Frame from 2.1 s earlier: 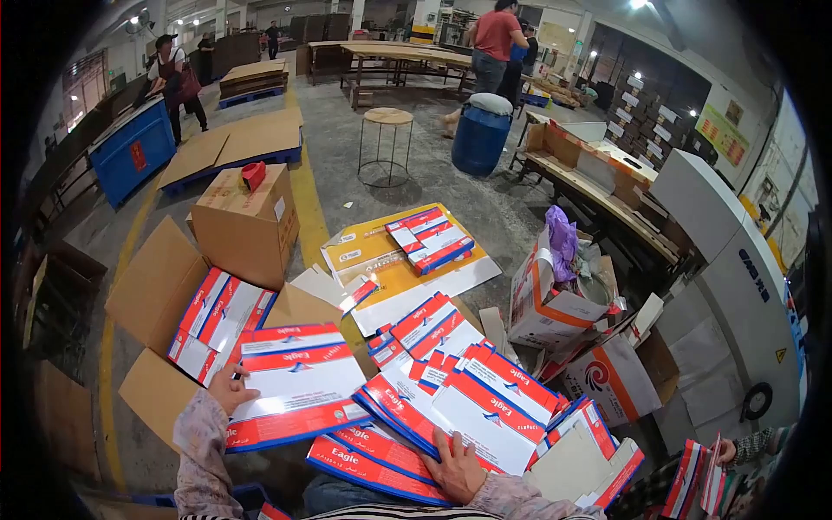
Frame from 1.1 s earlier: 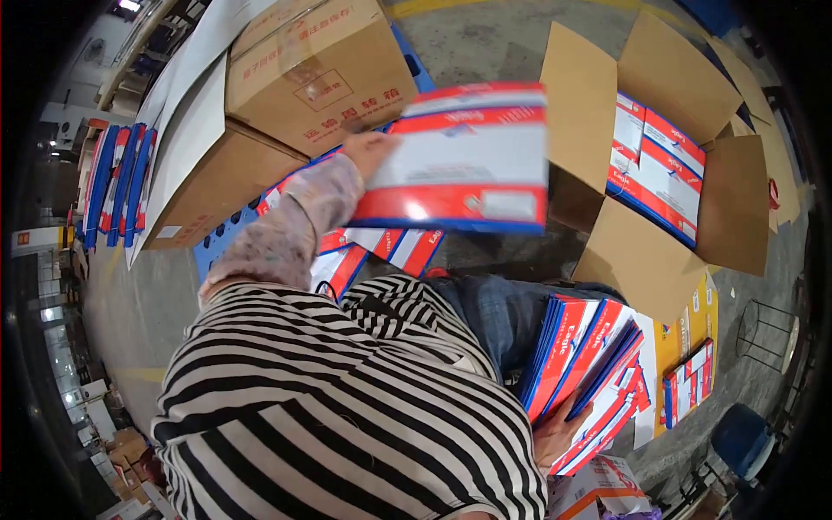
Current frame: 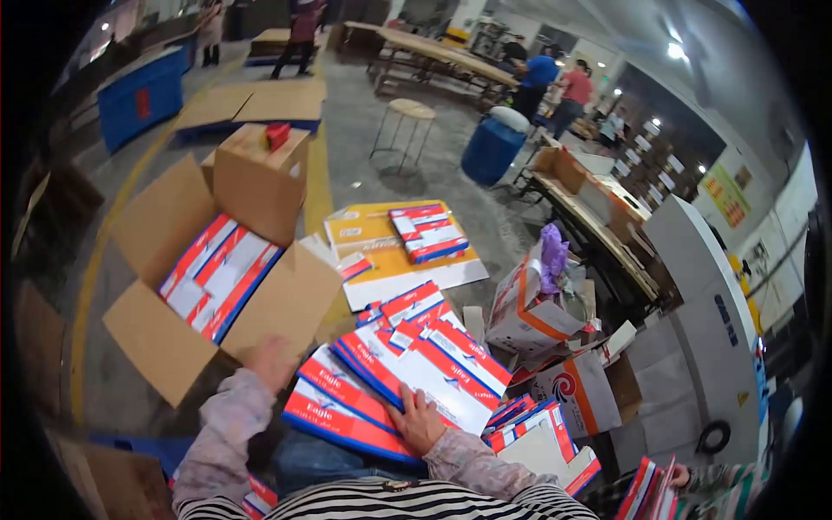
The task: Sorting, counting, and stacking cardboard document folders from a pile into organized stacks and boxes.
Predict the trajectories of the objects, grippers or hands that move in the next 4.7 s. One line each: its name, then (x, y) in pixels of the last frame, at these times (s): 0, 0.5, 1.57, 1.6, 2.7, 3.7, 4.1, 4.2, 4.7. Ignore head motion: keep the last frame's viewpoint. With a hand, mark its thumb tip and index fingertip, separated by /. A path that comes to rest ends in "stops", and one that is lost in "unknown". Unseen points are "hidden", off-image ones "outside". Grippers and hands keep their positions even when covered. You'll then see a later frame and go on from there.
left hand: (289, 365)/(283, 348) (350, 356)/(336, 323) (355, 380)/(356, 364) stops

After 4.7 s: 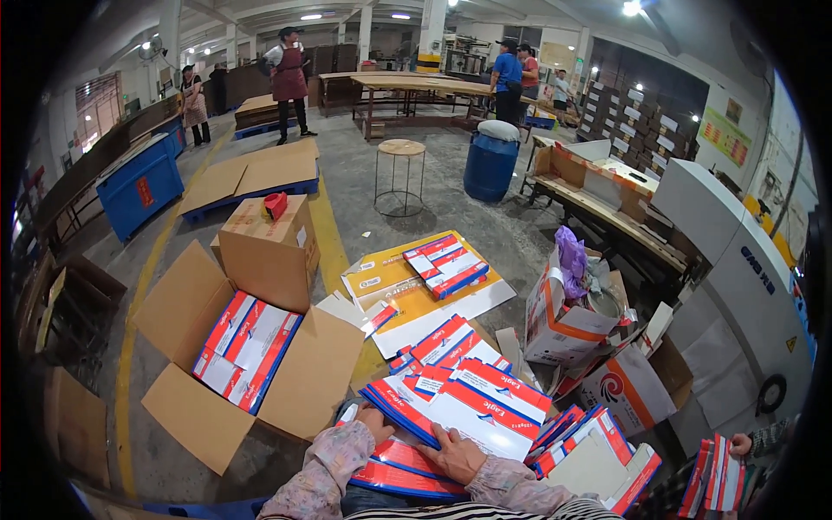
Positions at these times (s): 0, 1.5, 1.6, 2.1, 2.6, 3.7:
thick stack of red, white and blue Eagle folders: (449, 409) (445, 415) (444, 413) (441, 412) (436, 405) (435, 421)
left hand: (392, 430)/(390, 417) (401, 412)/(398, 393) (401, 410)/(397, 389) (363, 426)/(363, 403) (378, 437)/(373, 423) (375, 432)/(369, 415)
right hand: (435, 455)/(417, 442) (421, 488)/(413, 448) (419, 487)/(411, 446) (428, 466)/(408, 447) (436, 445)/(416, 423) (441, 460)/(424, 450)

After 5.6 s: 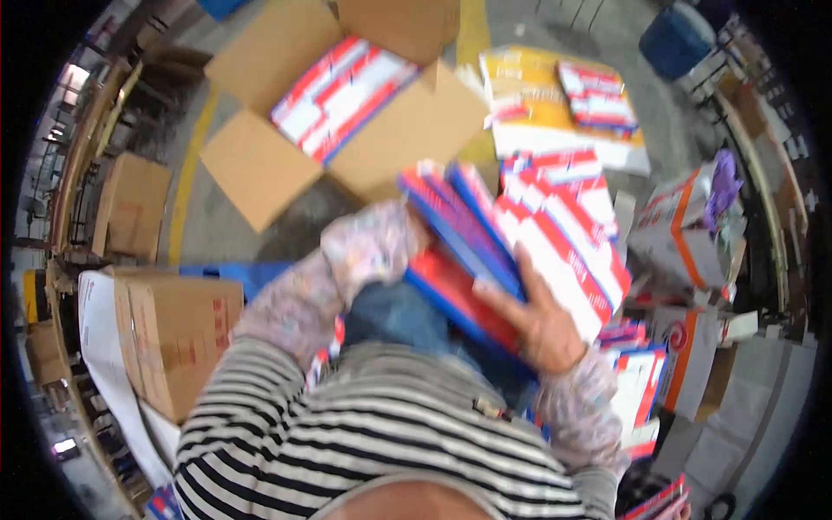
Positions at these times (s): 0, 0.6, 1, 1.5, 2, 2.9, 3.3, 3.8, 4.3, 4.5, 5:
thick stack of red, white and blue Eagle folders: (514, 253) (520, 256) (520, 245) (517, 257) (509, 264) (507, 261) (530, 254) (524, 260) (526, 262) (525, 270) (518, 259)
left hand: (389, 212)/(411, 205) (480, 178)/(492, 166) (416, 174)/(418, 161) (449, 264)/(460, 230) (437, 243)/(445, 222) (439, 191)/(446, 186) (452, 258)/(468, 226) (453, 262)/(465, 239) (453, 195)/(473, 203) (412, 221)/(430, 225) (396, 174)/(438, 185)
right hand: (521, 315)/(484, 282) (481, 336)/(477, 297) (540, 297)/(519, 260) (541, 301)/(517, 263) (525, 312)/(503, 277) (535, 318)/(513, 276) (553, 306)/(535, 261) (543, 314)/(522, 272) (529, 323)/(516, 282) (515, 338)/(504, 301) (505, 330)/(502, 292)

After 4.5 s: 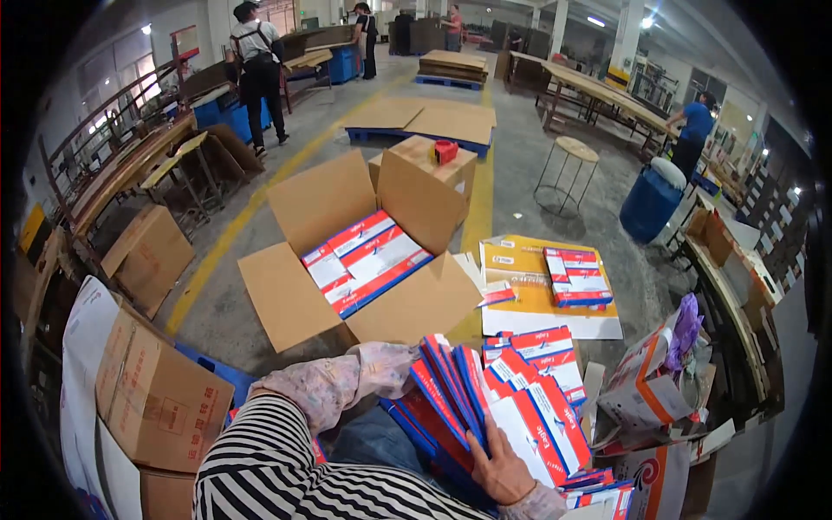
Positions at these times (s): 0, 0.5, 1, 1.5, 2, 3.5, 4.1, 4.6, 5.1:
small bundle of red, white and blue Eagle folders: hidden hidden hidden hidden hidden (300, 457) (313, 445) (295, 438) (300, 402)
thick stack of red, white and blue Eagle folders: (491, 413) (488, 403) (488, 410) (483, 413) (475, 399) (401, 418) (401, 418) (402, 417) (415, 423)
left hand: (401, 368)/(414, 374) (396, 327)/(427, 341) (458, 398)/(452, 394) (458, 407)/(454, 392) (484, 397)/(481, 376) (288, 461)/(259, 460) (293, 455)/(262, 463) (274, 450)/(255, 447) (273, 434)/(268, 425)
right hand: (480, 465)/(471, 434) (472, 460)/(470, 428) (455, 453)/(448, 432) (483, 398)/(498, 358) (496, 376)/(515, 343) (480, 382)/(490, 397) (481, 385)/(490, 402) (479, 387)/(487, 402) (471, 390)/(473, 392)

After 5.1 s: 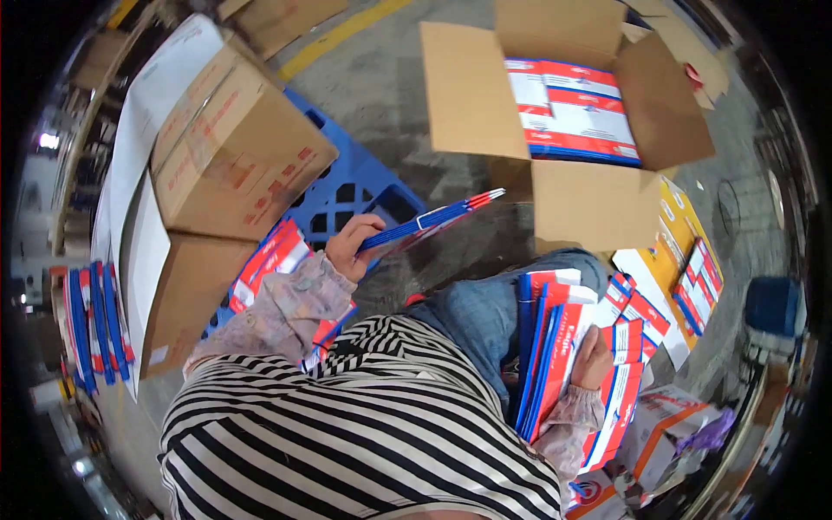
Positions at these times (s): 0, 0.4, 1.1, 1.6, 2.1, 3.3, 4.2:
small bundle of red, white and blue Eagle folders: (432, 224) (578, 117) (652, 205) (637, 244) (631, 257) (648, 267) (636, 240)
thick stack of red, white and blue Eagle folders: (569, 357) (551, 369) (573, 371) (563, 371) stops
left hand: (376, 245)/(377, 233) (526, 175)/(519, 134) (631, 170)/(622, 139) (626, 231)/(624, 209) (608, 243)/(607, 225) (657, 195)/(670, 182) (615, 140)/(635, 148)
right hand: (593, 327)/(590, 327) (584, 325)/(586, 324) (622, 359)/(608, 367) (588, 334)/(607, 319) (596, 338)/(606, 326) (595, 338)/(590, 325) (602, 341)/(612, 329)

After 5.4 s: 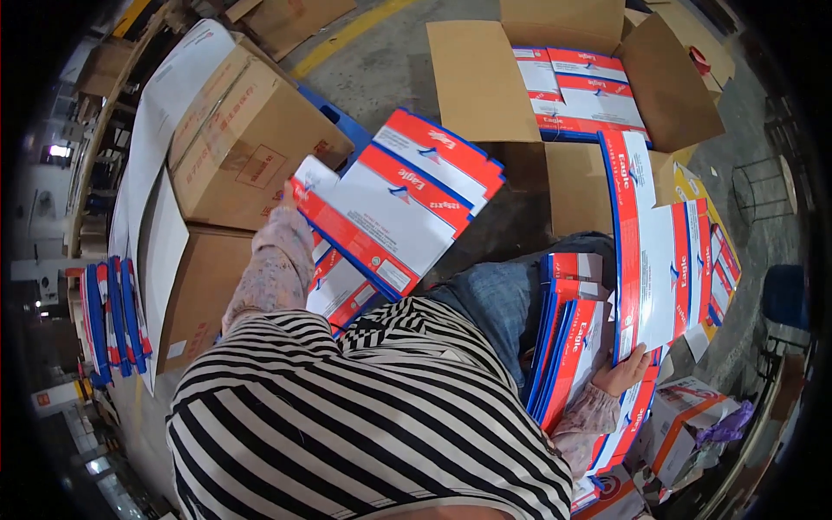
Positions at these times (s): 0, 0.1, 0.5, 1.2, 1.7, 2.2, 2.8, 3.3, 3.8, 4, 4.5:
small bundle of red, white and blue Eagle folders: (397, 208) (388, 208) (374, 226) (405, 186) stops
thick stack of red, white and blue Eagle folders: (578, 351) (578, 351) (578, 351) (578, 351) (553, 365) (552, 373) (556, 377) (562, 366) (573, 372) (587, 378) (703, 413)
thin bundle of red, white and blue Eagle folders: (653, 247) (645, 246) (650, 253) (640, 248) (691, 317) (559, 390) (580, 383) (578, 383) (588, 385) (596, 387) hidden
left hand: (284, 161)/(298, 160) (285, 179)/(297, 178) (292, 202)/(301, 203) (553, 277)/(562, 249) (562, 314)/(588, 277) (552, 296)/(590, 267) (557, 319)/(526, 294) (545, 319)/(521, 290) (568, 363)/(576, 310) (585, 387)/(587, 341) (711, 434)/(749, 390)
right hand: (616, 349)/(643, 342) (615, 352)/(644, 342) (631, 352)/(642, 347) (642, 348)/(641, 339) (654, 402)/(657, 395) (528, 475)/(535, 473) (532, 472)/(539, 472) (599, 458)/(637, 459) (646, 381)/(655, 379) (653, 387)/(655, 389) outside/(712, 510)

